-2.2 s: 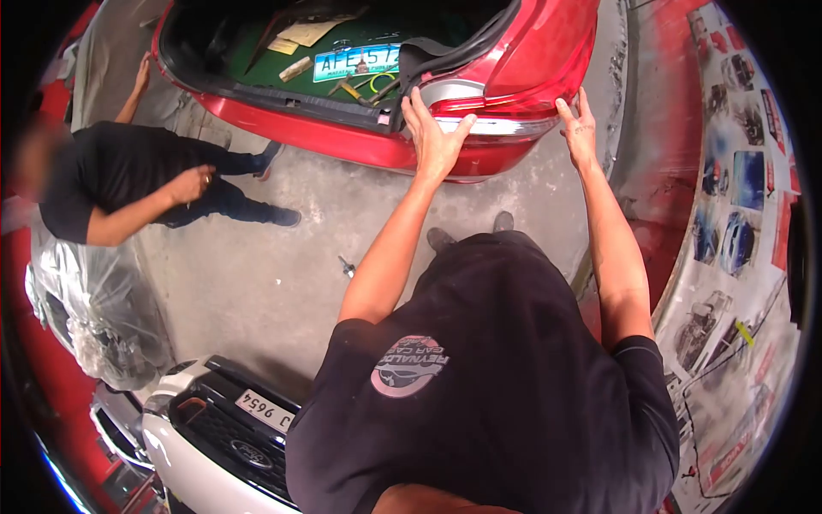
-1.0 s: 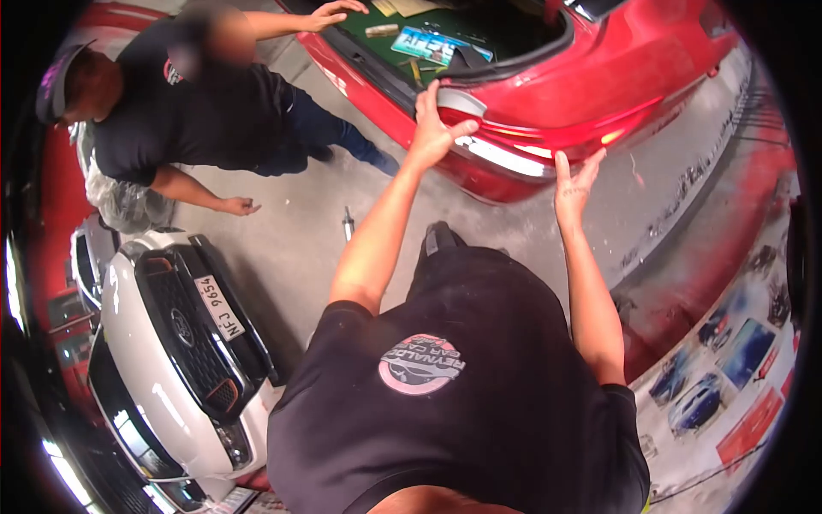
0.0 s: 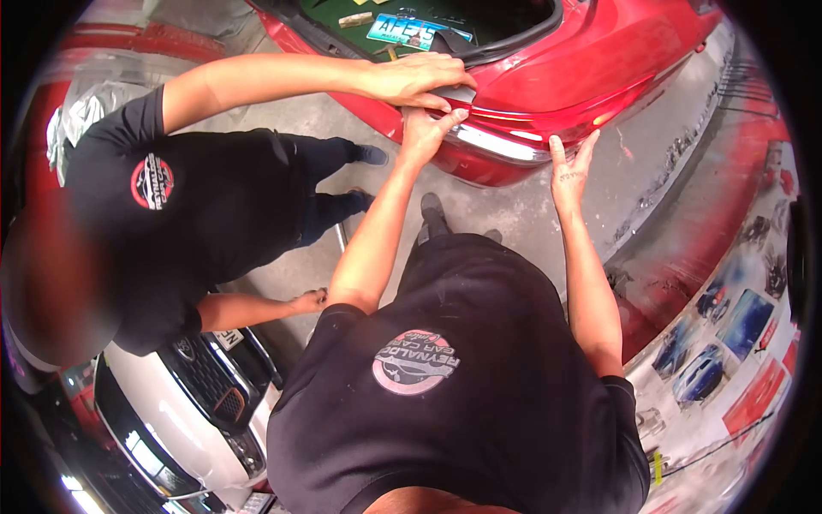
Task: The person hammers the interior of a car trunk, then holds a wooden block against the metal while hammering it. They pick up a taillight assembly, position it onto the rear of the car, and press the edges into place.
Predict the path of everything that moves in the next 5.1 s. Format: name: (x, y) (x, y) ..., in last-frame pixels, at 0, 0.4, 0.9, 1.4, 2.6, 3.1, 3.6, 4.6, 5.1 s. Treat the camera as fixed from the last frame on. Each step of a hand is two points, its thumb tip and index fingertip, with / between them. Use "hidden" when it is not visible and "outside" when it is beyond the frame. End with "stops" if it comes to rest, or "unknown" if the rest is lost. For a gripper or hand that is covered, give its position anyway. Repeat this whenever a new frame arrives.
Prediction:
red taillight assembly: (511, 128) (514, 129) (512, 129) (517, 130) (516, 128) (505, 124) (489, 120) (487, 123) (488, 127)
left hand: (462, 114)/(444, 96) (468, 115)/(456, 106) (469, 116)/(463, 101) (468, 119)/(448, 89) (471, 116)/(417, 73) (463, 114)/(420, 76) (457, 82)/(460, 81) (451, 109)/(467, 91) (448, 99)/(461, 92)

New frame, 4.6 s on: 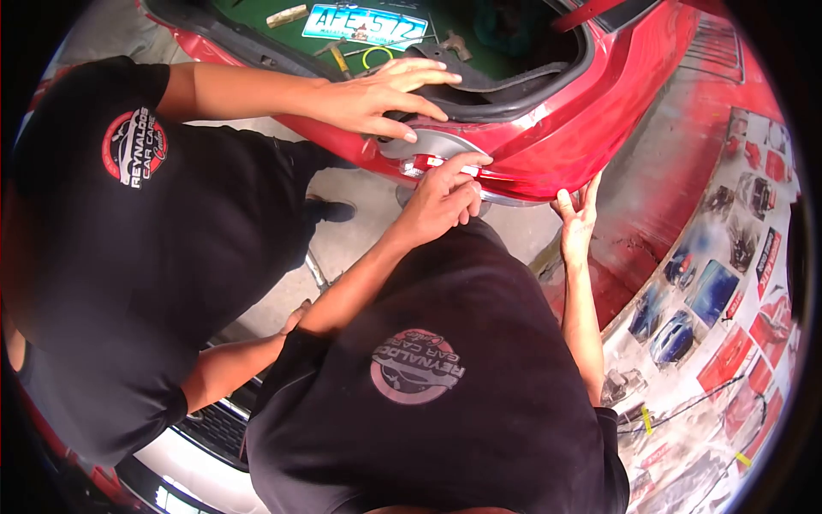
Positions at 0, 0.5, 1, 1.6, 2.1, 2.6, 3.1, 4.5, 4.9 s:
red taillight assembly: (503, 184) (507, 193) (508, 203) (501, 236) (492, 220) (485, 210) (485, 209) (492, 203) (494, 205)
left hand: (476, 185)/(490, 157) (478, 179)/(489, 166) (478, 196)/(493, 183) (466, 220)/(482, 196) (456, 215)/(472, 201) (427, 196)/(424, 179) (437, 175)/(398, 107) stops

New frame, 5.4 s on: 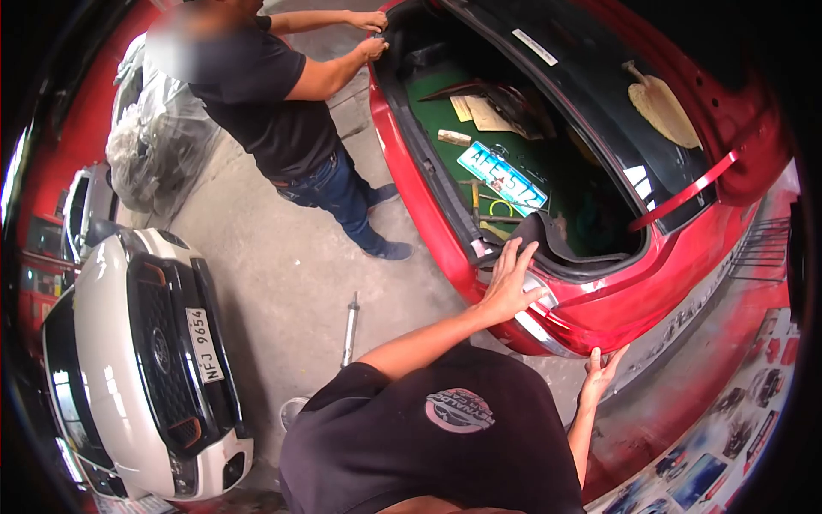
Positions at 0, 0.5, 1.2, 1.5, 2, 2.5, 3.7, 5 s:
left hand: (543, 289)/(532, 239) (546, 296)/(537, 248) (548, 296)/(545, 254) (546, 296)/(545, 254) (546, 314)/(547, 269) (544, 315)/(546, 270) (541, 312)/(543, 265) (544, 319)/(551, 302)

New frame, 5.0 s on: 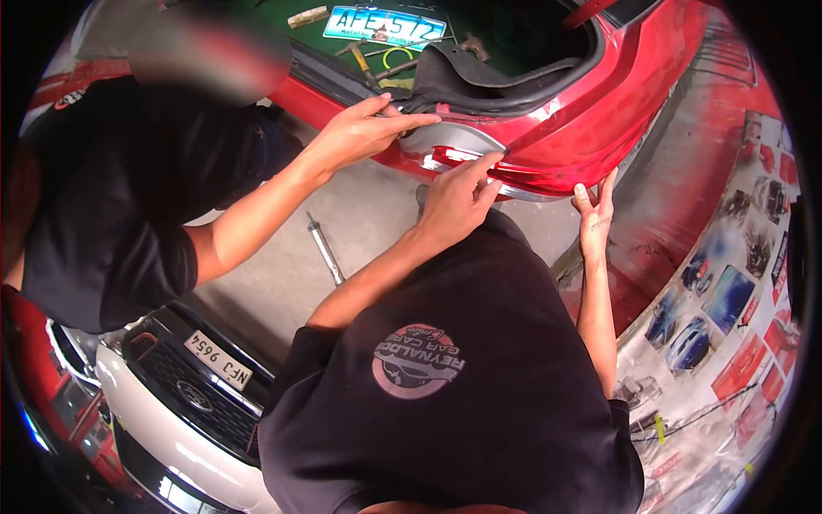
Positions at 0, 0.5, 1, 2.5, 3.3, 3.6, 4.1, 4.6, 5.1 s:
left hand: (495, 180)/(496, 155) (491, 165)/(491, 134) (502, 158)/(505, 138) (501, 184)/(511, 147) (504, 191)/(508, 150) (502, 190)/(504, 148) (498, 188)/(500, 147) (491, 190)/(500, 157) (490, 170)/(500, 153)

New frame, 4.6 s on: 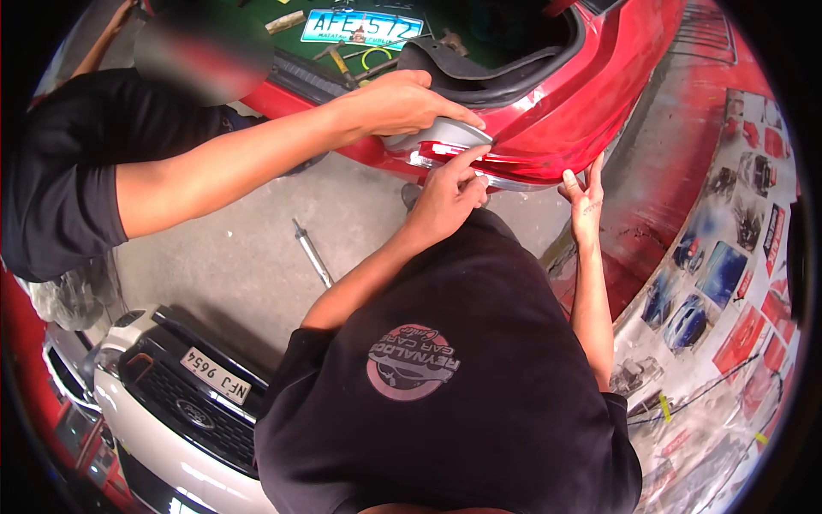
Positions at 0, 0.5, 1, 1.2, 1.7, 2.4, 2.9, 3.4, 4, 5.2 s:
left hand: (481, 182)/(488, 148) (478, 161)/(488, 144) (477, 156)/(476, 137) (481, 158)/(474, 139) (480, 165)/(474, 142) (470, 151)/(464, 142) (486, 158)/(487, 144) (486, 162)/(486, 145) (484, 156)/(482, 149) (476, 157)/(460, 119)

